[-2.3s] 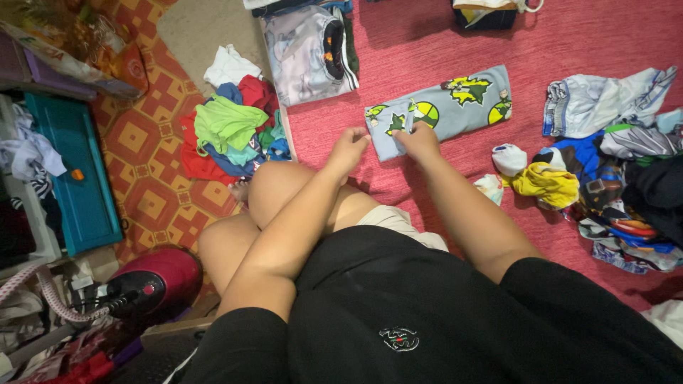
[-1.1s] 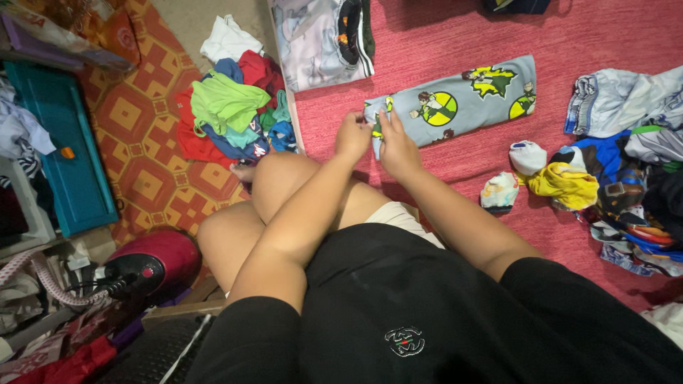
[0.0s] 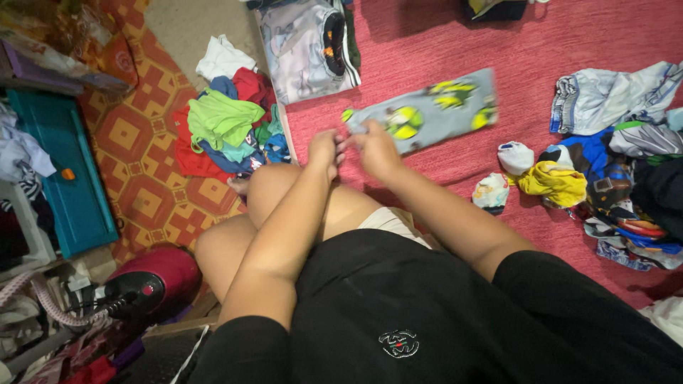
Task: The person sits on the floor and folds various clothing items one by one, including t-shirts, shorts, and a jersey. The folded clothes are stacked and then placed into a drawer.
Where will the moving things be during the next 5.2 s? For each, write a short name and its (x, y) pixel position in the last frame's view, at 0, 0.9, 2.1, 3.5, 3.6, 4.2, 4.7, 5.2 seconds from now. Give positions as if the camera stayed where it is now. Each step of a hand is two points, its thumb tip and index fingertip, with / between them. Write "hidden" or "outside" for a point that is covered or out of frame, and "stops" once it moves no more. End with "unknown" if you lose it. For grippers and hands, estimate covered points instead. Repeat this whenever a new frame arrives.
grey cartoon-print shorts: (423, 114) (415, 122) outside outside outside stops
navy shorts with pale trim: hidden hidden hidden outside outside outside outside (566, 86)
pink leaf-patterned garment: hidden hidden hidden hidden hidden outside outside (629, 13)
left hand: (333, 130)/(338, 136) (399, 170)/(402, 128) (388, 153)/(373, 93) (386, 154)/(370, 94) (396, 149)/(376, 90) (484, 80)/(447, 20) (482, 77)/(444, 30) (462, 110)/(450, 43)
right hand: (360, 144)/(350, 141) (445, 114)/(437, 102) outside outside outside outside outside (583, 71)/(614, 51)

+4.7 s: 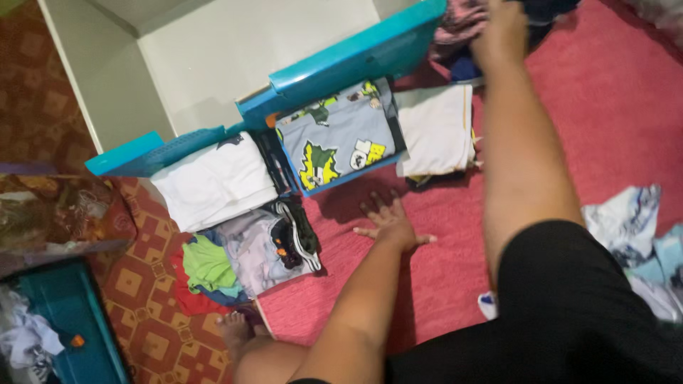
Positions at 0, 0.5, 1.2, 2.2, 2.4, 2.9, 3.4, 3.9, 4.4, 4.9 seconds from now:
maroon and white palm-print shorts: outside outside outside outside (516, 219) outside (371, 349) (354, 318) (358, 302) (362, 271)
navy shorts with pale trim: (465, 66) (525, 241) (553, 242) stops
pink leaf-patterned garment: (459, 27) (565, 169) (546, 168) stops
black garment with light piping: (544, 15) (641, 140) (618, 160) stops
left hand: (438, 241)/(392, 193) (425, 279)/(399, 210) (408, 312)/(396, 282) (368, 323)/(356, 298) (374, 341)/(350, 299) outside outside (262, 368)/(262, 363) (287, 356)/(264, 341) (315, 360)/(292, 338)
right hand: (487, 25)/(485, 2) (544, 210)/(569, 191) (638, 195)/(676, 202) outside (581, 338)/(614, 326) outside outside outside (428, 295)/(450, 265) (412, 295)/(425, 277)

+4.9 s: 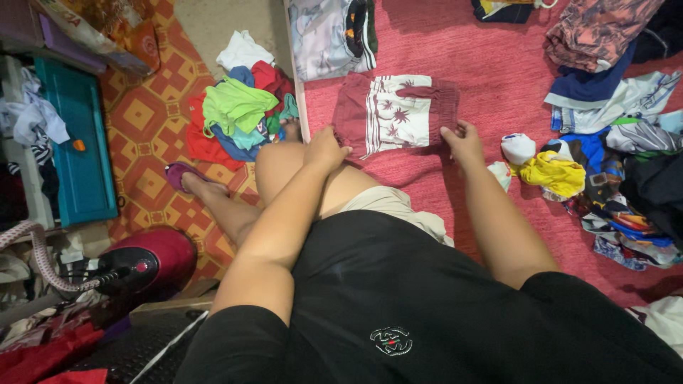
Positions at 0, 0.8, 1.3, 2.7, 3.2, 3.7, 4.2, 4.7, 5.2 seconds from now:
maroon and white palm-print shorts: (397, 113) (391, 100) (399, 130) (406, 148) (396, 163) (389, 119) (386, 129) (410, 137) (404, 160)
left hand: (350, 150)/(331, 131) (344, 132)/(336, 104) (340, 153)/(343, 127) (340, 123)/(336, 112) (345, 132)/(346, 125) (293, 111)/(300, 110) (310, 111)/(310, 124) (340, 134)/(328, 116) (357, 138)/(350, 129)
right hand: (444, 130)/(457, 124) (444, 87)/(463, 58) (463, 92)/(456, 99) (463, 123)/(453, 124) (461, 136)/(449, 136) (474, 113)/(465, 110) (456, 119)/(458, 116) (468, 106)/(464, 106) (460, 126)/(457, 120)

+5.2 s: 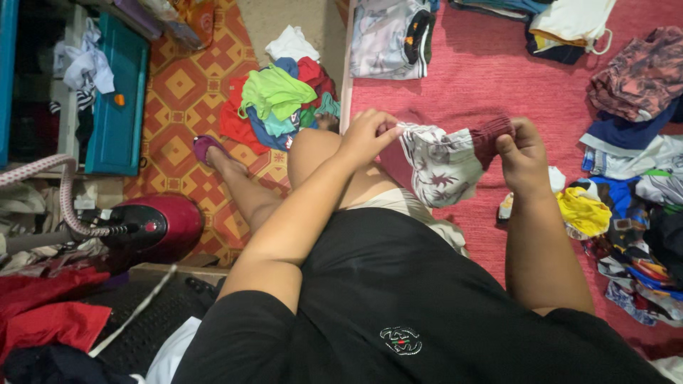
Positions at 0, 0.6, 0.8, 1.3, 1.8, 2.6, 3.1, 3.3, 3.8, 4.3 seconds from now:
maroon and white palm-print shorts: (441, 162) (454, 153) (462, 143) (468, 137) (465, 108) (449, 117) (450, 113) (446, 116) (445, 119) (451, 117)
left hand: (399, 134)/(392, 125) (401, 139)/(411, 112) (399, 136)/(407, 112) (412, 134)/(396, 120) (423, 142)/(422, 141) (410, 156)/(404, 157) (407, 147)/(406, 139) (407, 146)/(398, 141) (399, 146)/(386, 145) (398, 142)/(380, 132)
right hand: (503, 138)/(501, 133) (526, 132)/(526, 127) (533, 121)/(541, 123) (525, 125)/(525, 103) (519, 130)/(517, 127) (424, 126)/(430, 102) (426, 138)/(429, 130) (419, 144)/(424, 141) (411, 142)/(423, 144) (398, 122)/(409, 94)

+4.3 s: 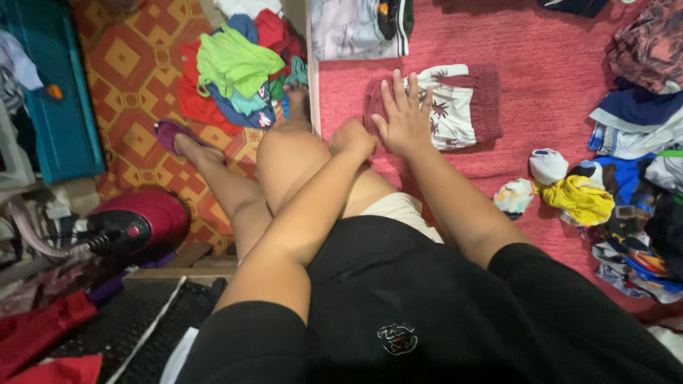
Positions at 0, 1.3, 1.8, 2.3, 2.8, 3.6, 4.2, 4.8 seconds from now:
maroon and white palm-print shorts: (435, 108) (401, 111) (414, 130) (408, 125) (410, 94) outside (342, 7) (356, 5)
left hand: (377, 139)/(355, 125) (412, 140)/(386, 83) (408, 131)/(404, 93) (411, 149)/(401, 99) (375, 98)/(360, 72) (326, 11)/outside (318, 34)/outside (349, 7)/outside
right hand: (374, 118)/(385, 82) (424, 125)/(398, 125) (438, 129)/(442, 128) (418, 117)/(428, 123) (442, 78)/(430, 70) (349, 41)/(342, 9) (372, 33)/outside (355, 8)/outside

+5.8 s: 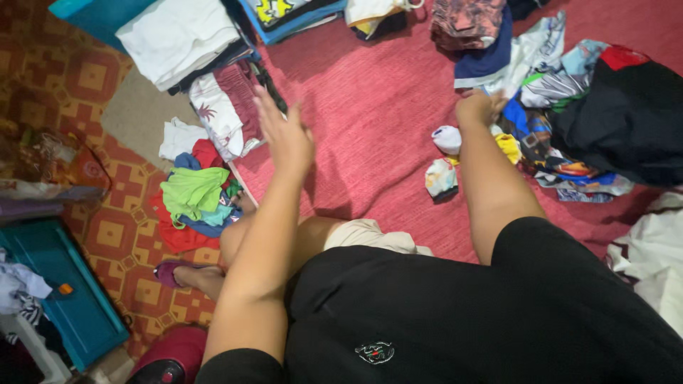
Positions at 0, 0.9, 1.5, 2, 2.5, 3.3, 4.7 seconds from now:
navy shorts with pale trim: (482, 64) (322, 210) (311, 214) (294, 183) (308, 227) (319, 121) (351, 151)
left hand: (303, 128)/(300, 103) (311, 172)/(313, 161) (297, 209)/(287, 184) (261, 225)/(243, 193) (284, 225)/(252, 198) (240, 178)/(236, 174) (312, 191)/(286, 187)
right hand: (468, 96)/(467, 91) (337, 245)/(328, 248) (313, 229)/(293, 205) (328, 203)/(307, 191) (289, 248)/(268, 208) (362, 70)/(361, 62) (396, 129)/(386, 112)

